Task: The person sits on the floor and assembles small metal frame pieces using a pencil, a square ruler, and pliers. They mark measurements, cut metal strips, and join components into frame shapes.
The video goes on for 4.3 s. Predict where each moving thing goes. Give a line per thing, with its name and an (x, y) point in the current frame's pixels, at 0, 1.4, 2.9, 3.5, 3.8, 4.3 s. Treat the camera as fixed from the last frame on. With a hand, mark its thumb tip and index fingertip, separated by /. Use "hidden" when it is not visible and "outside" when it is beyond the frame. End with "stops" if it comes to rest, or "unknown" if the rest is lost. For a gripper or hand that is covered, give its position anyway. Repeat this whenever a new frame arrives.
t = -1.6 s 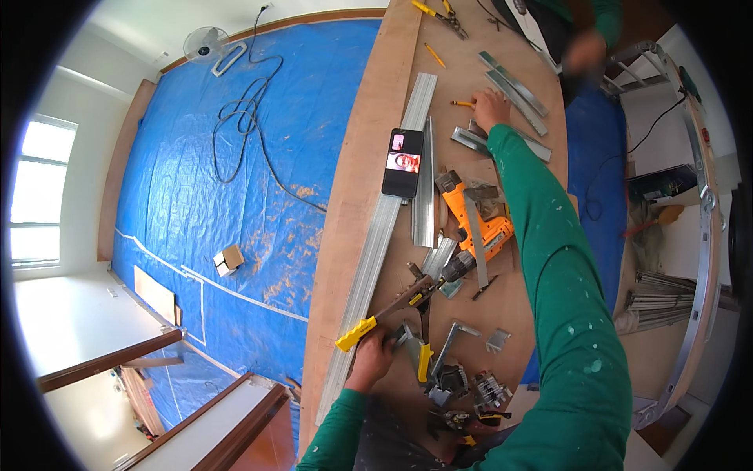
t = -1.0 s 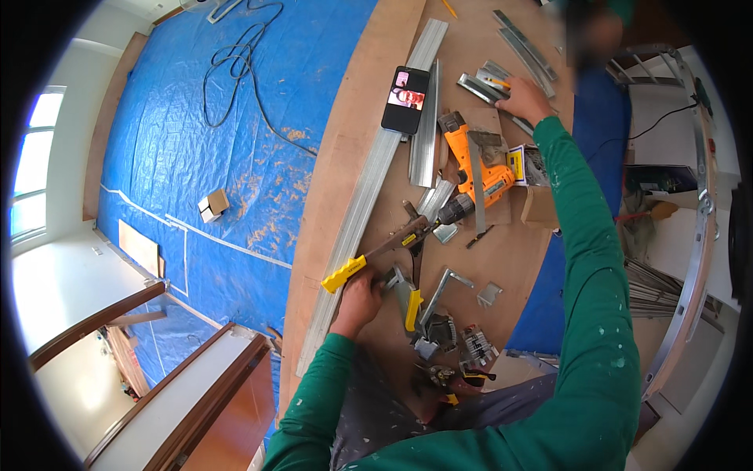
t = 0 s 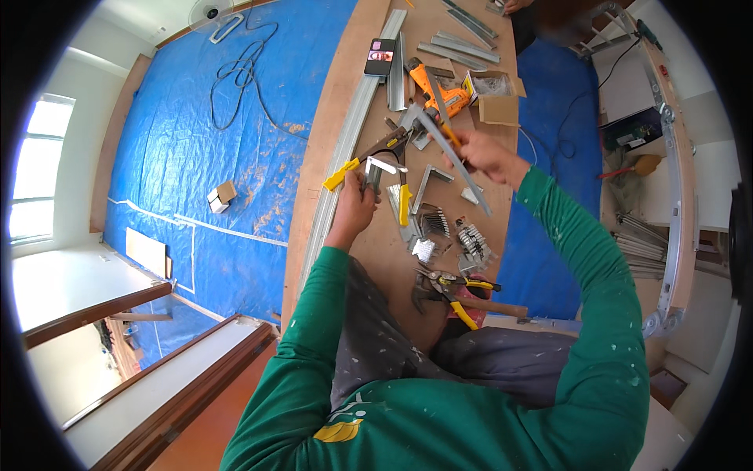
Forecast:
yellow pencil: (451, 137) (449, 273) (362, 329) (353, 320) stops
straight metal angle strip: (451, 155) (459, 283) (361, 298) stops
L-shaped metal frame piece: (374, 172) (386, 288) (316, 324) (311, 326) stops
left hand: (370, 187)/(364, 183) (390, 298)/(389, 266) (312, 312)/(325, 317) stops
right hand: (444, 150)/(433, 141) (442, 305)/(414, 279) (348, 327)/(345, 326) (343, 321)/(342, 320) stops

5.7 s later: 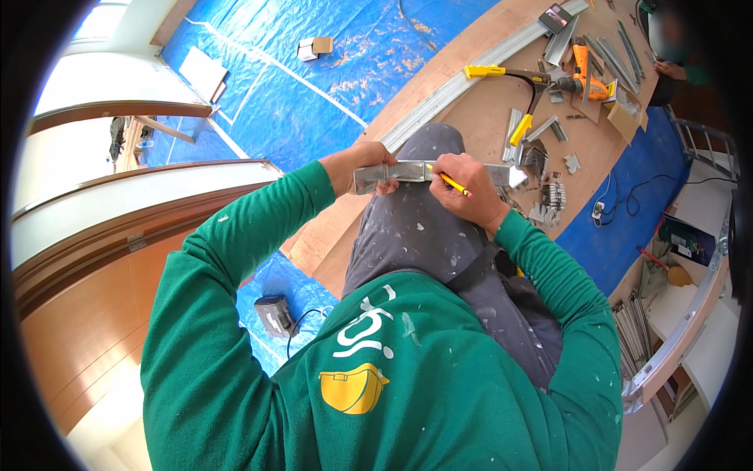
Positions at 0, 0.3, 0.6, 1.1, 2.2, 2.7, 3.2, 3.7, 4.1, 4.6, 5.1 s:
yellow pencil: (451, 183) (449, 182) (477, 146) (506, 156) (596, 179) (616, 192) (637, 200) (490, 188) (514, 181) (527, 175) (510, 189)
straight metal angle strip: (452, 173) (452, 173) (451, 175) (481, 151) (579, 168) (601, 177) (623, 179) (459, 183) (468, 181) (479, 167) (452, 186)
L-shaped metal frame piece: (379, 174) (379, 174) (376, 177) (383, 133) (483, 114) (484, 114) stops
steel try square: (587, 74) (587, 74) (587, 74) (587, 74) (587, 74) (587, 74) (590, 72) (466, 156) (446, 175) (471, 164) (443, 184)
left hand: (390, 163)/(398, 176) (391, 164)/(399, 177) (388, 164)/(396, 176) (393, 115)/(406, 128) (486, 108)/(484, 101) (555, 84)/(545, 94) (573, 86)/(573, 90) (406, 177)/(403, 190) (391, 194)/(399, 199) (427, 184)/(433, 169) (440, 182)/(449, 179)
right hand: (436, 181)/(442, 179) (435, 183)/(442, 182) (458, 146)/(455, 140) (495, 148)/(498, 148) (588, 167)/(586, 172) (609, 180)/(605, 184) (629, 181)/(622, 184) (478, 180)/(470, 176) (486, 176)/(473, 174) (492, 179)/(486, 165) (470, 182)/(463, 183)

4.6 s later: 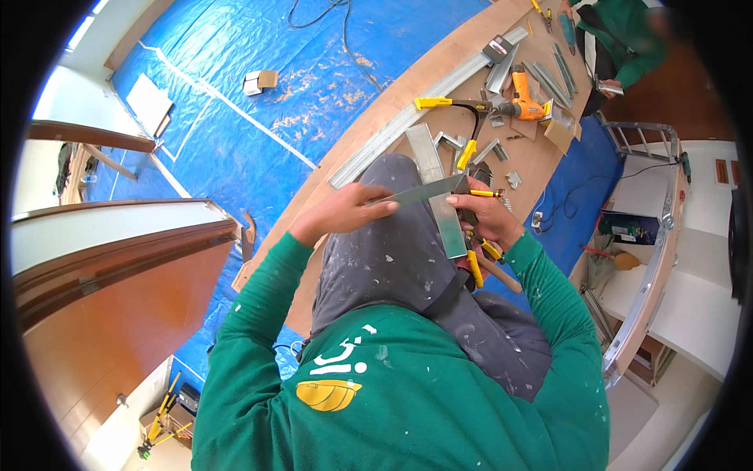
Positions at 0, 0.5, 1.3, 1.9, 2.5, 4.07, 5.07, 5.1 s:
yellow pencil: (482, 193) (471, 206) (439, 218) (454, 200) (462, 195) (457, 195) (471, 190) (471, 190)
straight metal angle strip: (438, 191) (418, 209) (392, 232) (406, 188) (415, 182) (415, 184) (421, 198) (422, 197)
steel try square: (433, 188) (413, 208) (382, 239) (384, 185) (394, 175) (393, 172) (397, 185) (398, 184)
left hand: (391, 210)/(394, 197) (409, 206)/(414, 203) (360, 220)/(393, 225) (407, 184)/(414, 175) (417, 176)/(426, 172) (419, 172)/(427, 171) (429, 189)/(433, 183) (429, 188)/(434, 182)
right hand: (451, 200)/(443, 189) (435, 204)/(426, 207) (403, 220)/(395, 217) (422, 181)/(415, 175) (434, 172)/(426, 170) (432, 173)/(426, 172) (454, 191)/(447, 186) (454, 192)/(447, 186)

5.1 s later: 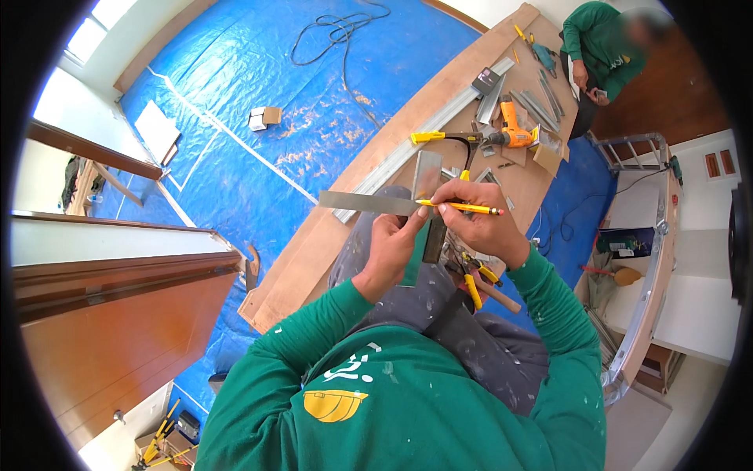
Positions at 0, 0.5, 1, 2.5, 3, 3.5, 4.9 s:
yellow pencil: (461, 206) (475, 203) (476, 205) (584, 8) (608, 99) hidden (528, 200)
straight metal angle strip: (419, 218) (421, 214) (421, 214) (406, 212) (406, 209) (395, 217) (465, 197)
steel try square: (397, 206) (399, 203) (400, 201) (390, 200) (391, 197) (377, 203) (441, 176)
left hand: (425, 209)/(429, 204) (428, 206)/(433, 204) (430, 207)/(433, 202) (405, 202)/(410, 202) (405, 203)/(409, 201) (394, 205)/(398, 204) (474, 188)/(477, 185)
right hand: (446, 209)/(439, 204) (459, 204)/(454, 200) (456, 205)/(451, 201) (586, 4)/outside (603, 94)/(607, 89) unknown

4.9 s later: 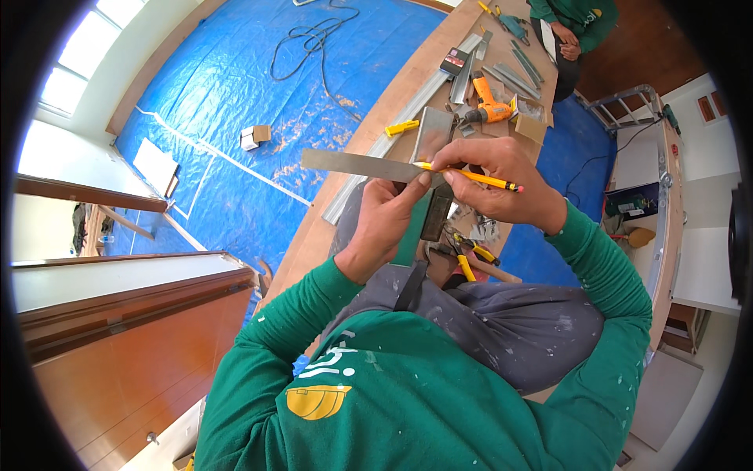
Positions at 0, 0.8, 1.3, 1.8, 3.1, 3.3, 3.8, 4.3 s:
yellow pencil: (471, 177) (503, 162) (531, 162) (528, 193) (496, 158) stops
steel try square: (391, 171) (388, 175) (456, 132) (507, 160) (486, 157) stops
left hand: (426, 175)/(434, 172) (413, 177)/(421, 176) (437, 180)/(440, 181) (424, 185)/(427, 188) (440, 182)/(434, 177) (440, 186)/(433, 179) (426, 193)/(428, 187) (427, 193)/(426, 186)
right hand: (455, 178)/(442, 169) (479, 158)/(471, 150) (503, 153)/(495, 154) (512, 182)/(508, 184) (499, 169)/(502, 167) (507, 172)/(511, 165) (509, 173)/(517, 169) (507, 172)/(509, 172)

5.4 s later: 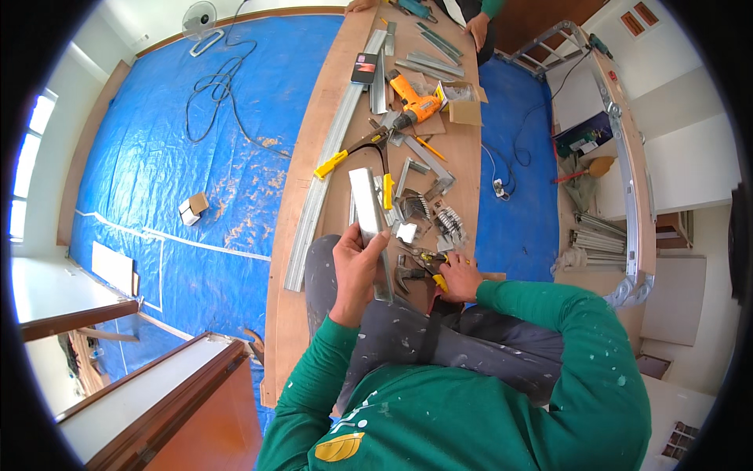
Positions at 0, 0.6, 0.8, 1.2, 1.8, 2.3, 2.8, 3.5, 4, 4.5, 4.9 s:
straight metal angle strip: (373, 234) (349, 232) (334, 245) (344, 254) (369, 201) (354, 183) (356, 190) (505, 156) (668, 356) (454, 140) (386, 162)
yellow-handled tin snips: (433, 270) (433, 265) (436, 255) (436, 241) (432, 237) (415, 222) (405, 227) (494, 172) (487, 181) (478, 190) (477, 187)
left hand: (387, 232)/(381, 221) (365, 236)/(348, 222) (351, 245)/(340, 231) (357, 251)/(355, 235) (390, 200)/(373, 178) (378, 171)/(363, 153) (378, 183)/(363, 165) (508, 189)/(511, 155) (659, 336)/(688, 333) (468, 170)/(450, 125) (416, 182)/(389, 141)
right hand: (440, 297)/(444, 269) (439, 282)/(439, 261) (443, 266)/(441, 257) (445, 254)/(437, 247) (442, 244)/(400, 216) (418, 254)/(368, 222) (409, 259)/(368, 241) (466, 190)/(468, 188) (450, 211)/(450, 206) (462, 212)/(461, 189) (480, 223)/(470, 169)

